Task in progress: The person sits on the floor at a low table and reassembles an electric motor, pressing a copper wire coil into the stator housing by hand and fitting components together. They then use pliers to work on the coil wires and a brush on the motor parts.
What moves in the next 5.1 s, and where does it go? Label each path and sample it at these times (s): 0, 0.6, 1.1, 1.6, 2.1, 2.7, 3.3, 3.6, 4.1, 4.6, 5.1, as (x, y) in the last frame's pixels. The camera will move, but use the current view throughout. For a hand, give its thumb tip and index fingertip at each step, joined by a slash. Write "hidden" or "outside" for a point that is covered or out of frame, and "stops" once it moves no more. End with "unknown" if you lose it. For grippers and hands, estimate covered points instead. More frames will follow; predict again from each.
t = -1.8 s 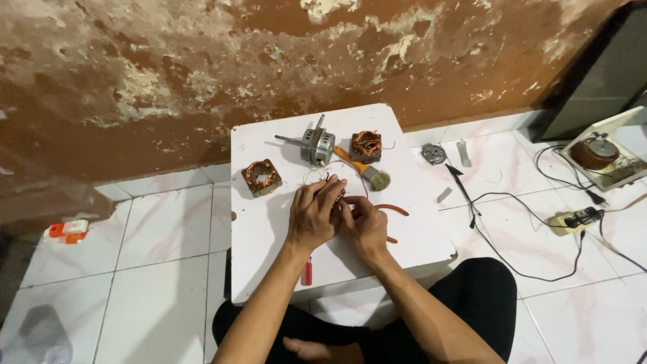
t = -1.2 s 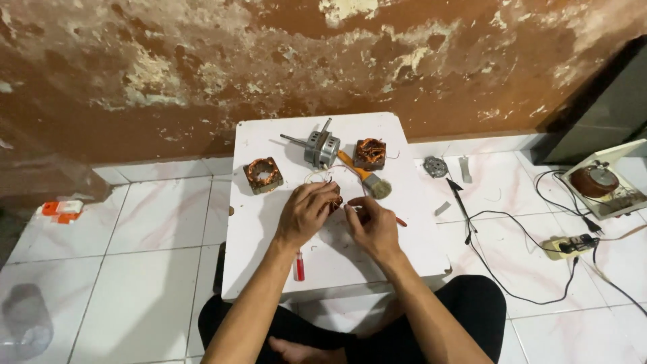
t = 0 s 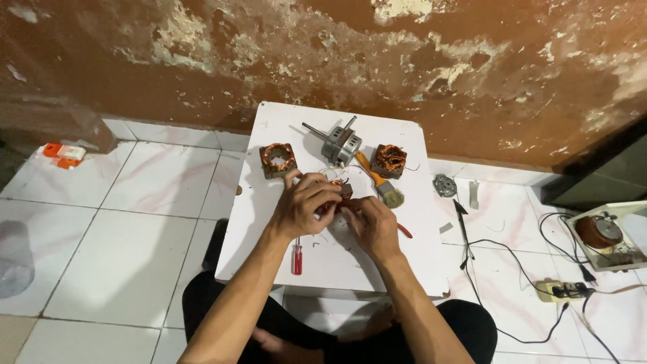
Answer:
left hand: (336, 201)/(339, 200) (341, 204)/(346, 205) (340, 201)/(342, 205) (342, 203)/(343, 209) (341, 203)/(341, 210) (344, 205)/(343, 206) (345, 201)/(345, 201) (345, 202)/(344, 204) stops

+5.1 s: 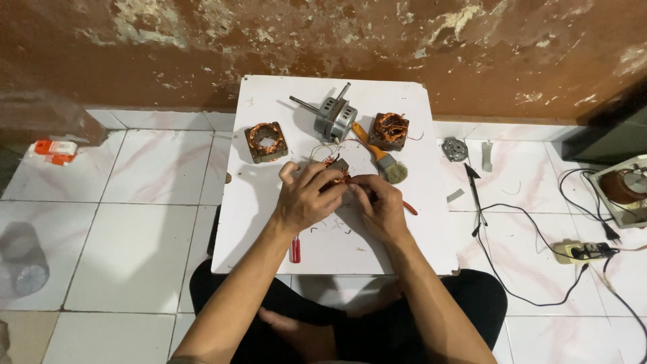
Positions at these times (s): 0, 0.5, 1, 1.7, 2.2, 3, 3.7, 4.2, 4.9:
left hand: (338, 180)/(343, 186) (334, 179)/(342, 184) (339, 178)/(340, 185) (341, 180)/(340, 185) (341, 183)/(345, 185) (347, 181)/(346, 183) (340, 180)/(343, 185) (342, 180)/(344, 186) (342, 195)/(341, 179)

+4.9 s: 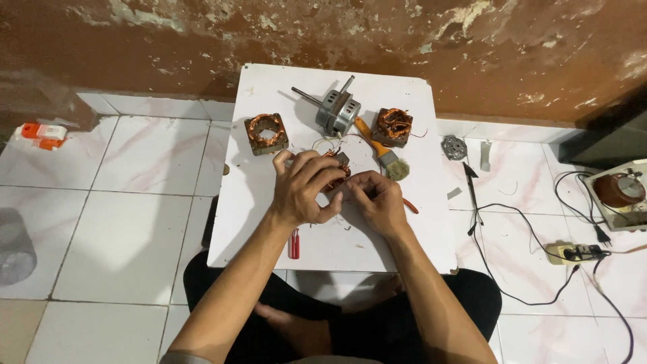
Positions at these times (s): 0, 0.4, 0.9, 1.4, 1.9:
left hand: (345, 191)/(344, 175) (342, 189)/(340, 168) (342, 188)/(340, 168) (333, 192)/(341, 168) (347, 202)/(336, 143)
right hand: (347, 187)/(349, 185) (352, 187)/(352, 185) (349, 185)/(346, 186) (343, 191)/(351, 185) (380, 174)/(367, 175)

